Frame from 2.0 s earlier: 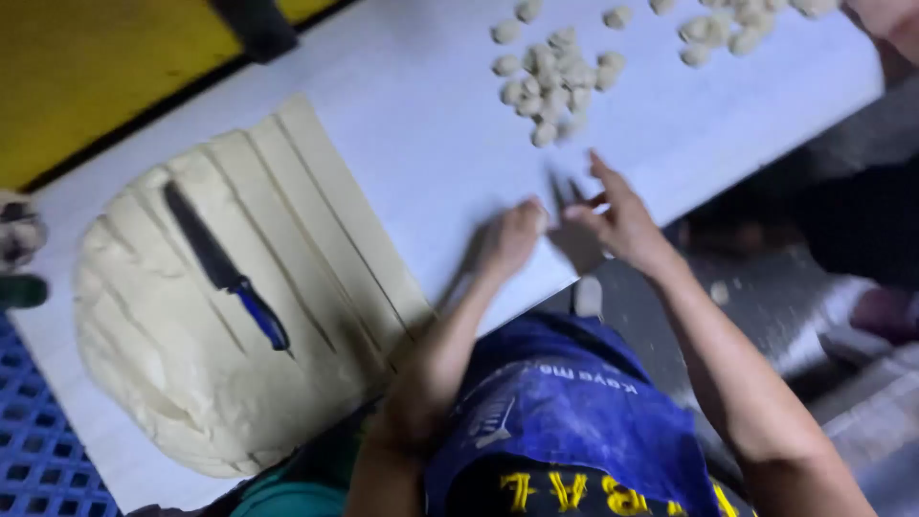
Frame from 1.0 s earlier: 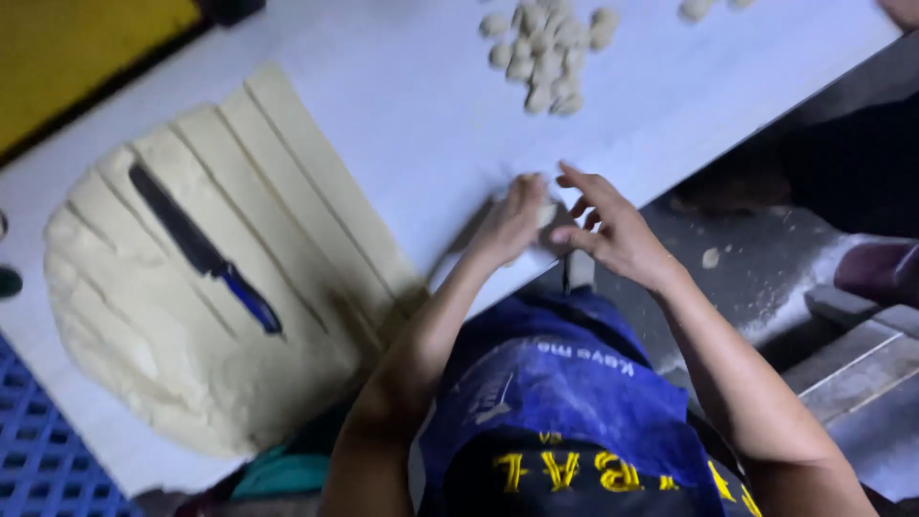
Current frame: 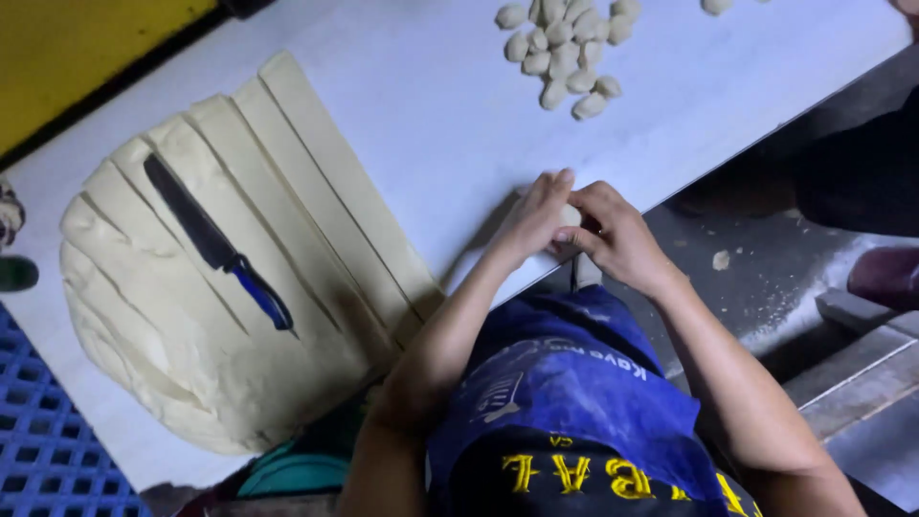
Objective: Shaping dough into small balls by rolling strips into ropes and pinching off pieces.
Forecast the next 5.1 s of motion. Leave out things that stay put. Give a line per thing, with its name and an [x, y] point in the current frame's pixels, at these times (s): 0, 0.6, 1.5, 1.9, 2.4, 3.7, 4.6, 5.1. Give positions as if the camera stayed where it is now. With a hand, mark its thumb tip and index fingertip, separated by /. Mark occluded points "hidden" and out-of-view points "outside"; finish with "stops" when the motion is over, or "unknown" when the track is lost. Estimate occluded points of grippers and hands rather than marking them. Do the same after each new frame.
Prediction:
long dough strip: [353, 184] [353, 184] [353, 184] [353, 184] [353, 184] [353, 184] [371, 191] [319, 236]
short dough piece: [569, 217] [615, 221] [580, 220] [583, 216] hidden hidden hidden hidden
left hand: [577, 170]/[576, 190] [615, 190]/[613, 214] [573, 186]/[580, 240] [575, 187]/[589, 232] [597, 213]/[595, 246] [470, 246]/[479, 229] [314, 313]/[301, 310] [290, 261]/[230, 236]
right hand: [554, 235]/[559, 196] [624, 152]/[629, 179] [579, 231]/[572, 194] [602, 194]/[580, 201] [599, 139]/[613, 158] [499, 208]/[503, 209] [335, 126]/[327, 118] [320, 138]/[300, 137]

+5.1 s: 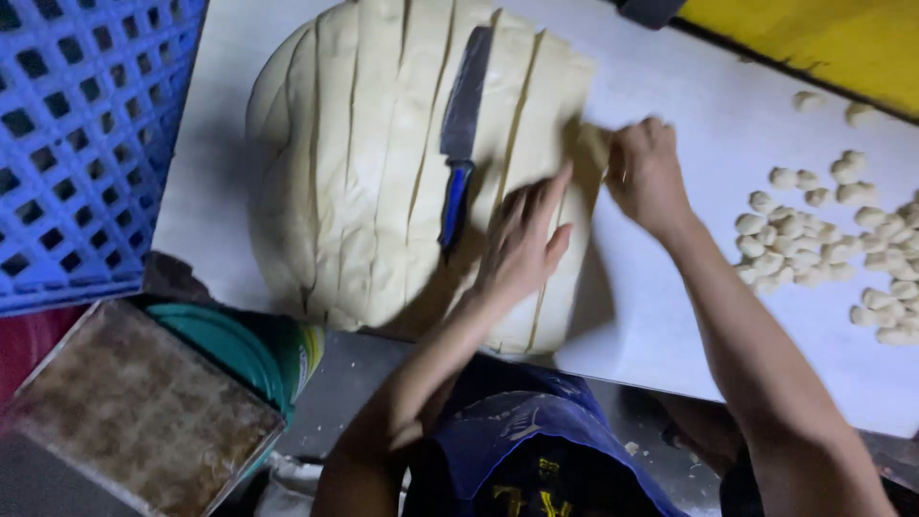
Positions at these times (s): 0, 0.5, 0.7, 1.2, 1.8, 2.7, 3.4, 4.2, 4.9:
long dough strip: [573, 223] [758, 398] [755, 378] [721, 353] [713, 346] [712, 316] [693, 342] [645, 340] [623, 324]
left hand: [568, 229]/[575, 177] [841, 442]/[853, 410] outside [680, 388]/[665, 363] [672, 255]/[667, 215] [655, 217]/[659, 178] [679, 272]/[650, 251] [679, 338]/[652, 318] [684, 347]/[682, 311]
right hand: [622, 154]/[617, 141] [554, 316]/[572, 250] [618, 399]/[622, 344] [795, 414]/[796, 379] [668, 286]/[667, 263] [669, 239]/[678, 212] [655, 341]/[679, 324] [691, 385]/[702, 352] [697, 389]/[712, 357]

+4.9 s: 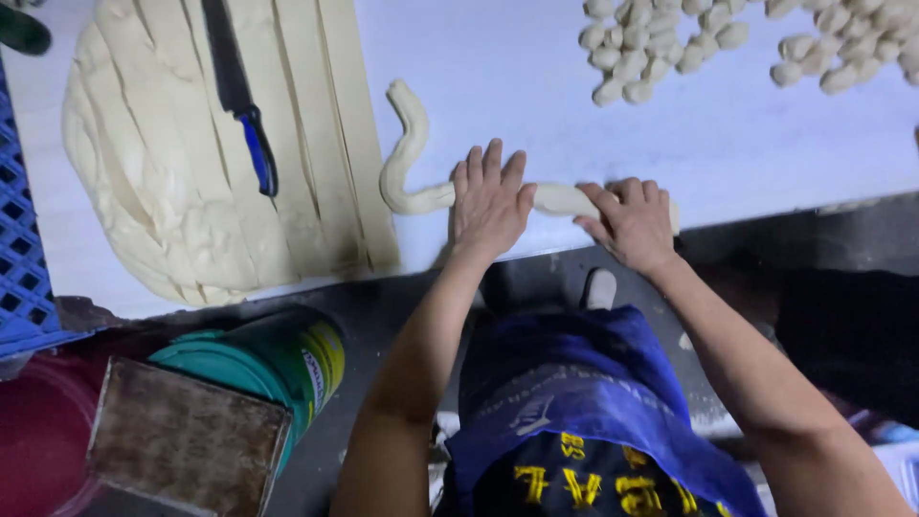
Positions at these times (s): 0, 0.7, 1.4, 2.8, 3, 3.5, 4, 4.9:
long dough strip: [481, 194] [516, 178] [524, 180] [511, 156] [516, 180] [516, 179] [524, 177] [524, 188]
left hand: [534, 186]/[521, 151] [606, 143]/[591, 107] [639, 132]/[633, 80] [529, 113]/[495, 75] [549, 171]/[533, 131] [564, 163]/[544, 128] [625, 141]/[614, 95] [607, 229]/[599, 187]
right hand: [578, 225]/[584, 186] [623, 142]/[631, 122] [656, 128]/[685, 86] [632, 152]/[633, 121] [633, 191]/[632, 156] [636, 183]/[633, 151] [635, 159]/[632, 133] [700, 217]/[695, 184]

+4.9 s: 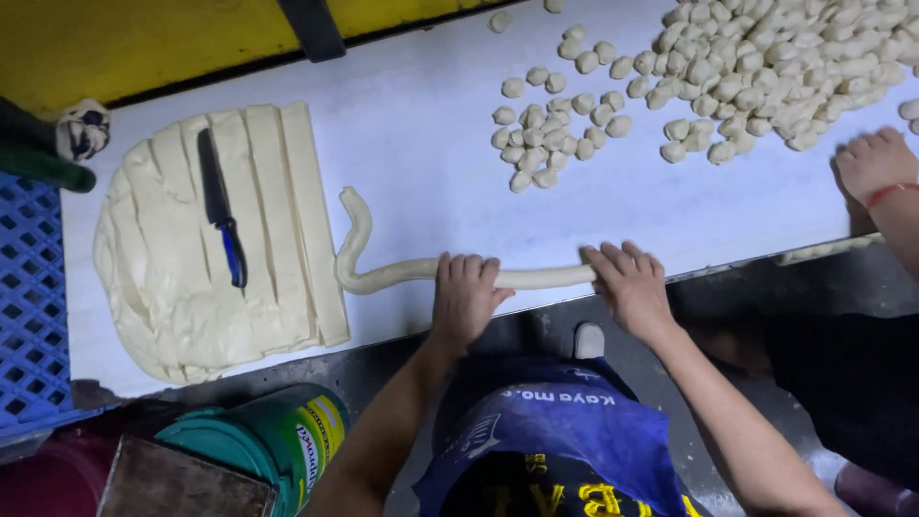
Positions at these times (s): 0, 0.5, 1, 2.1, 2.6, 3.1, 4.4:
long dough strip: [438, 269] [409, 308] [377, 289] [407, 280] [380, 269] [370, 273] [370, 267]
small dough ball: hidden hidden hidden [531, 272] [430, 113] stops
small dough ball: hidden hidden hidden hidden hidden [442, 228] [378, 154]
left hand: [516, 300]/[502, 264] [501, 279]/[501, 257] [448, 246]/[474, 276] [454, 253]/[490, 263] [443, 253]/[470, 281] [458, 275]/[460, 300] [442, 237]/[464, 270]
right hand: [594, 285]/[584, 256] [528, 298]/[525, 273] [450, 279]/[456, 249] [528, 295]/[516, 263] [443, 280]/[454, 253] [466, 224]/[481, 231] [449, 263]/[455, 241]

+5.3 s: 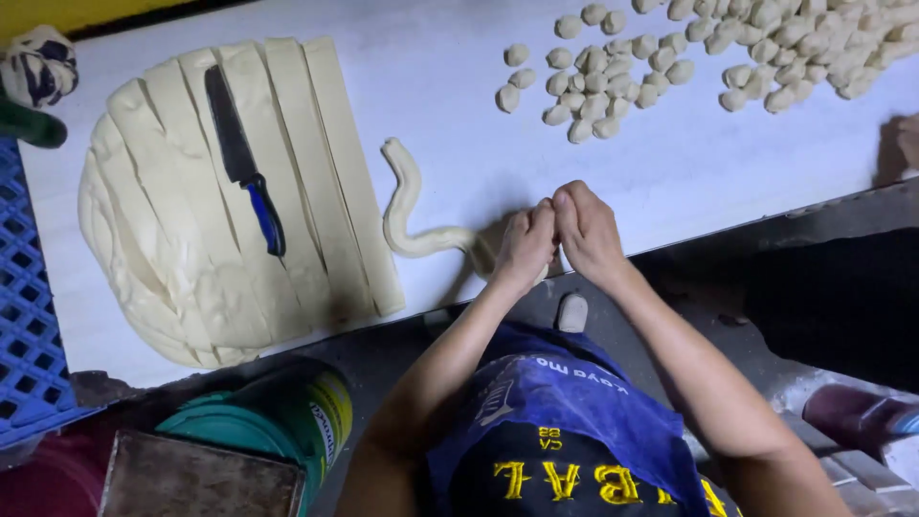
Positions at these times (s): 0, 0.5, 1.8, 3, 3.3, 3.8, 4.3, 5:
long dough strip: [449, 237] [448, 239] [441, 240] [430, 239] [428, 247] [423, 253] [411, 270] [433, 261]
left hand: [548, 205]/[556, 239] [548, 177]/[545, 194] [576, 256]/[581, 262] [514, 213]/[533, 247] [549, 245]/[548, 275] [508, 221]/[529, 238] [502, 219]/[520, 231] [551, 255]/[547, 278]
right hand: [560, 197]/[553, 204] [538, 231]/[544, 208] [559, 168]/[569, 175] [522, 231]/[523, 212] [548, 190]/[551, 205] [515, 233]/[515, 214] [534, 221]/[547, 174] [536, 173]/[552, 160]

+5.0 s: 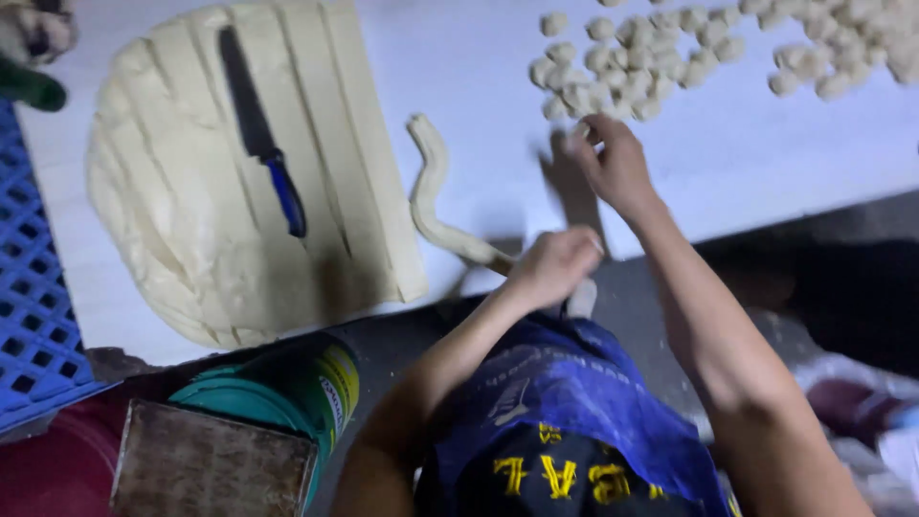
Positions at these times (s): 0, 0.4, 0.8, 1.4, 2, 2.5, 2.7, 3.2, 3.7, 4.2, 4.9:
long dough strip: [457, 241] [446, 235] [468, 232] [478, 218] [477, 228] [459, 201] [472, 213] [471, 198] [479, 200] [470, 190] [517, 231]
small dough ball: [580, 132] [522, 100] stops
left hand: [583, 240]/[578, 264] [531, 189]/[546, 225] [589, 228]/[594, 240] [578, 194]/[583, 228] [544, 193]/[560, 216] [534, 172]/[536, 183] [533, 180]/[546, 213] [558, 191]/[562, 201] [534, 171]/[553, 212] [525, 157]/[532, 163] [582, 240]/[576, 267]
right hand: [569, 150]/[585, 136] [536, 209]/[537, 190] [591, 144]/[610, 118] [600, 172]/[594, 191] [553, 202]/[552, 186] [551, 202]/[566, 153] [539, 209]/[540, 182] [591, 144]/[609, 103] [549, 196]/[548, 190] [521, 218]/[523, 182] [581, 195]/[587, 201]

